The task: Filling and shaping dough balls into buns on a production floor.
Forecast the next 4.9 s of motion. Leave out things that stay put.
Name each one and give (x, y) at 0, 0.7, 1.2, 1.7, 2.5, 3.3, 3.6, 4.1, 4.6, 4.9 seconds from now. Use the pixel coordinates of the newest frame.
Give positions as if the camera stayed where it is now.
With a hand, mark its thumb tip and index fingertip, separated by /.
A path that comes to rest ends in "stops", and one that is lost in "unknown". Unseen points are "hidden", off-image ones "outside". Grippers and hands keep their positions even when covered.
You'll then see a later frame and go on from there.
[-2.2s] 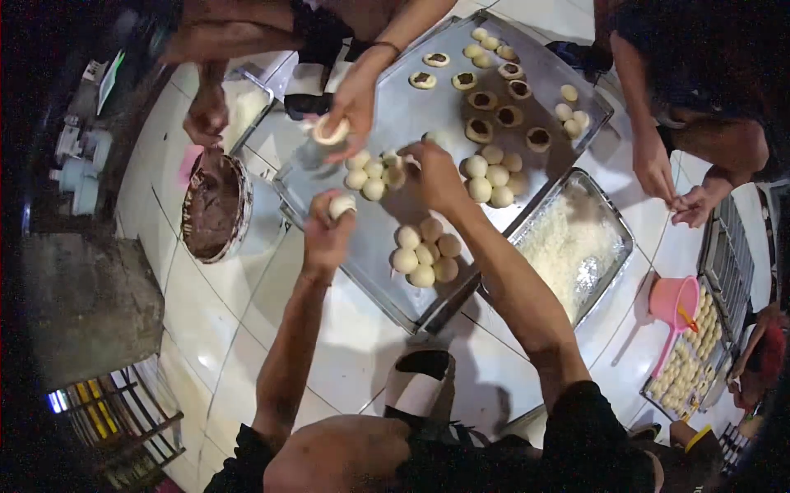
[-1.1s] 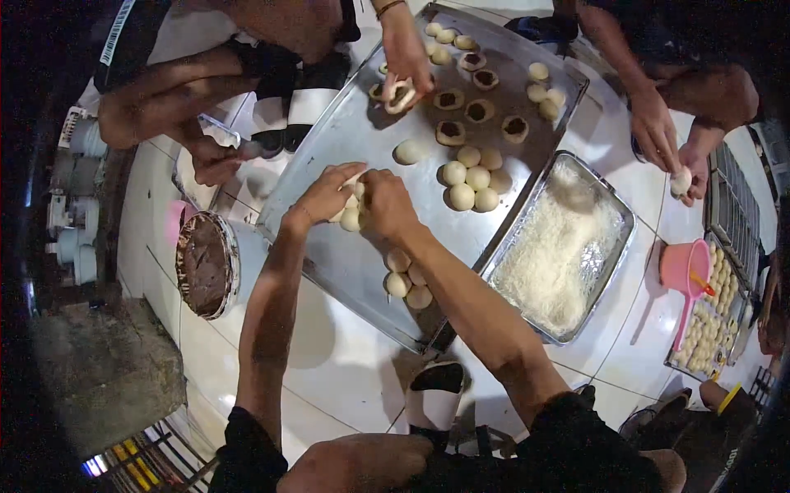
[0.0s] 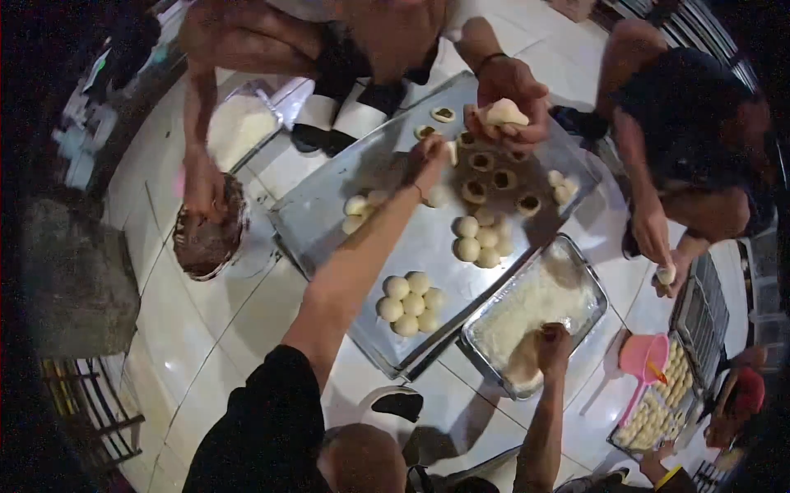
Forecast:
chocolate-filled dough bun: (448, 152) (514, 282) (551, 328) (557, 328) (535, 336) (492, 339) (491, 337) (435, 242) (435, 195) (437, 190)
left hand: (442, 148)/(445, 146) (475, 237)/(503, 250) (512, 279)/(532, 299) (538, 311)/(544, 301) (513, 321)/(532, 287) (489, 325)/(494, 293) (488, 323)/(498, 306) (439, 245)/(433, 228) (430, 212)/(424, 190) (432, 203)/(423, 177)
right hand: (539, 335)/(541, 325) (546, 345)/(547, 334) (558, 344)/(556, 334) (556, 332)/(573, 310) (530, 340)/(531, 333) (508, 328)/(507, 323) (504, 323)/(503, 316) (487, 254)/(476, 232) (440, 204)/(434, 190) (444, 194)/(445, 181)

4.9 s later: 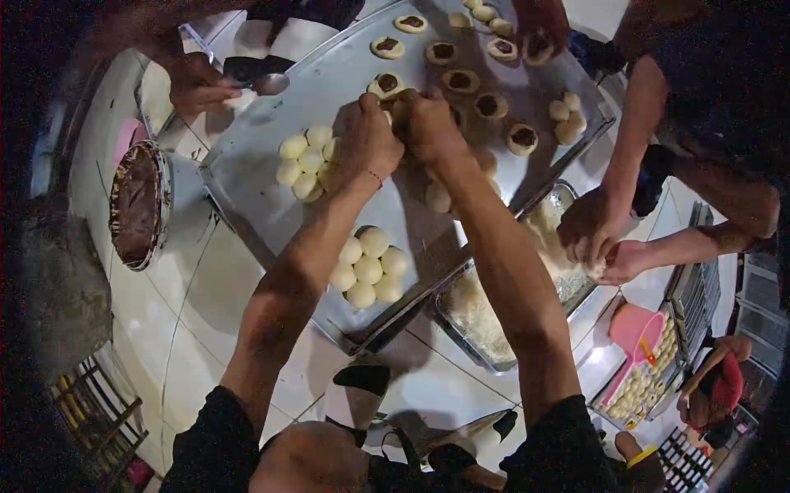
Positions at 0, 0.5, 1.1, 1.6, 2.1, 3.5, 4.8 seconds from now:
chocolate-filled dough bun: (386, 85) (386, 85) (399, 87) (474, 191) (508, 284) (507, 328) (415, 176)
left hand: (386, 132)/(374, 100) (378, 135)/(376, 97) (374, 93)/(377, 75) (441, 172)/(466, 167) (495, 264)/(503, 258) (494, 325)/(512, 285) (419, 178)/(412, 150)
right hand: (402, 120)/(404, 103) (403, 126)/(397, 101) (566, 278)/(568, 274) (523, 309)/(528, 297) (527, 296)/(529, 283) (519, 325)/(518, 317) (493, 325)/(493, 311)

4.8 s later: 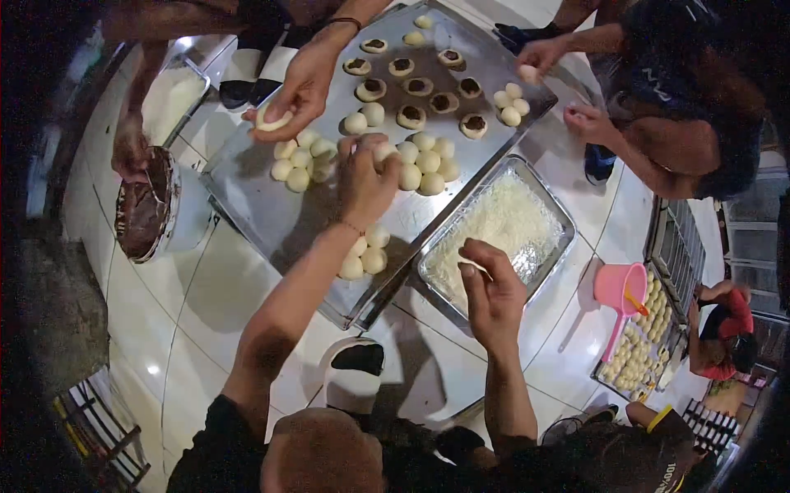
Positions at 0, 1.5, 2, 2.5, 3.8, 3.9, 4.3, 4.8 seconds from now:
chocolate-filled dough bun: (385, 154) (377, 131) stops
chocolate-filled dough bun: (370, 89) (473, 232) (493, 242) (486, 253) (441, 273) (444, 271) (436, 290) (360, 109)
left hand: (389, 161)/(382, 140) (444, 200)/(465, 213) (492, 239)/(498, 228) (466, 258)/(487, 236) (434, 254)/(441, 230) (437, 252)/(447, 238) (434, 266)/(450, 273) (349, 104)/(347, 88)
right hand: (467, 265)/(464, 252) (520, 275)/(521, 263) (505, 260)/(504, 237) (495, 263)/(499, 251) (456, 258)/(453, 247) (458, 260)/(454, 248) (447, 299)/(443, 289) (515, 290)/(512, 281)

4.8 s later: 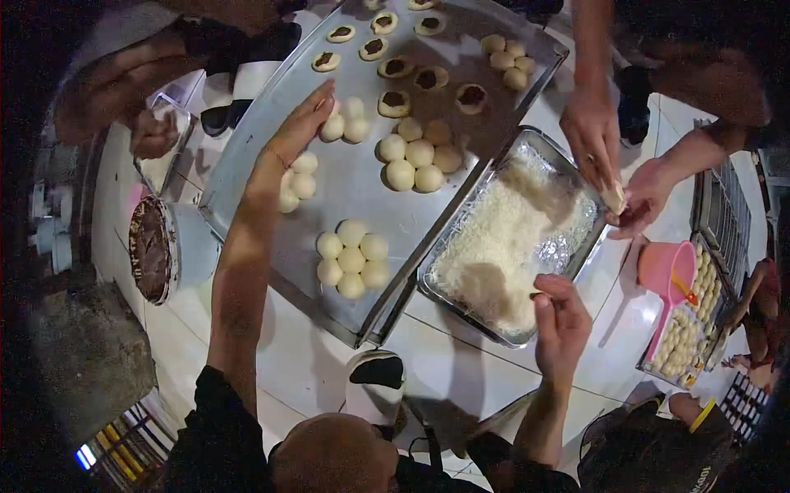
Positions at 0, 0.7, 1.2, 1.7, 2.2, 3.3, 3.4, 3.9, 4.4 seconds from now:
chocolate-filled dough bun: (394, 102) (394, 102) (463, 197) (488, 232) (503, 262) (419, 281) (423, 282) (410, 251) (439, 118)
left hand: (326, 103)/(324, 85) (371, 93)/(369, 79) (434, 186)/(457, 174) (489, 235)/(494, 221) (472, 277)/(499, 247) (410, 278)/(414, 239) (415, 281)/(424, 248) (390, 228)/(420, 239) (355, 91)/(367, 82)
right hand: (538, 298)/(536, 286) (549, 274)/(552, 259) (550, 278)/(549, 267) (489, 254)/(499, 226) (502, 279)/(503, 268) (444, 283)/(445, 271) (444, 278)/(445, 267) (432, 256)/(431, 238) (451, 126)/(457, 113)

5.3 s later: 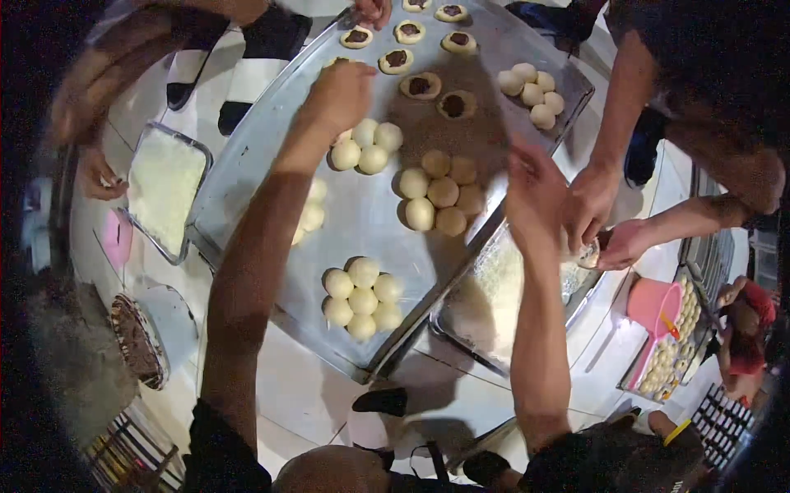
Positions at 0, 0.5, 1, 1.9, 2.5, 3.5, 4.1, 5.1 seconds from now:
chocolate-filled dough bun: (421, 86) (449, 66) (494, 278) (531, 307) (528, 322) (494, 332) (350, 92) (356, 110)
chocolate-filled dough bun: (456, 105) (456, 105) (456, 105) (456, 105) (456, 105) (456, 105) (456, 105) (448, 130)
left hand: (364, 72)/(367, 67) (427, 66)/(430, 45) (475, 271)/(492, 270) (513, 331)/(534, 297) (512, 354)/(528, 317) (496, 361)/(510, 338) (350, 108)/(361, 77) (434, 141)/(452, 127)
right hand: (509, 168)/(511, 153) (551, 286)/(566, 265) (557, 315)/(558, 301) (532, 332)/(547, 316) (519, 345)/(526, 328) (516, 354)/(521, 336) (515, 337)/(518, 319) (541, 311)/(543, 294)

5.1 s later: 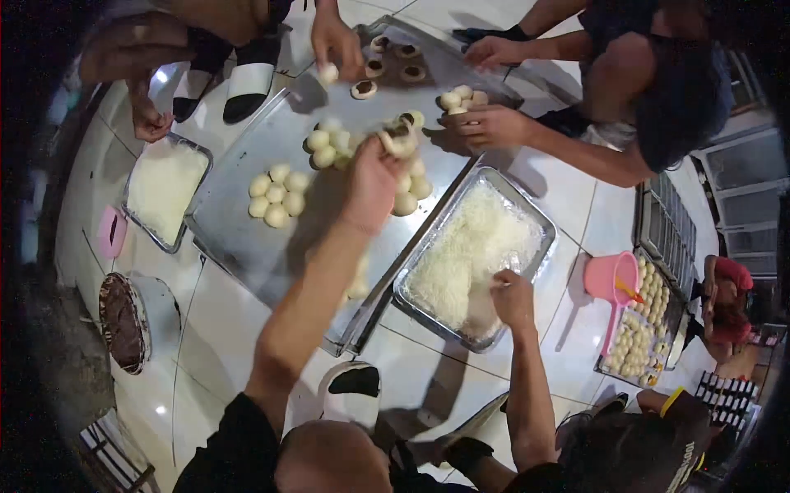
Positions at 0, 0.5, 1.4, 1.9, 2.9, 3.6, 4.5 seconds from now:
chocolate-filled dough bun: (397, 138) (470, 239) (468, 259) (463, 267) (482, 249) (402, 266) (492, 156)
metal tray of grated cheese: (475, 258) (475, 258) (475, 258) (475, 258) (475, 258) (475, 258) (511, 210)
left hand: (382, 136)/(395, 126) (463, 251)/(469, 234) (459, 266)/(466, 215) (462, 270)/(469, 233) (449, 228)/(480, 245) (396, 260)/(410, 250) (514, 168)/(502, 138)
right hand: (497, 289)/(497, 275) (489, 255)/(488, 230) (486, 276)/(487, 261) (479, 280)/(483, 260) (503, 259)/(499, 248) (485, 238)/(462, 191) (567, 218)/(566, 203)

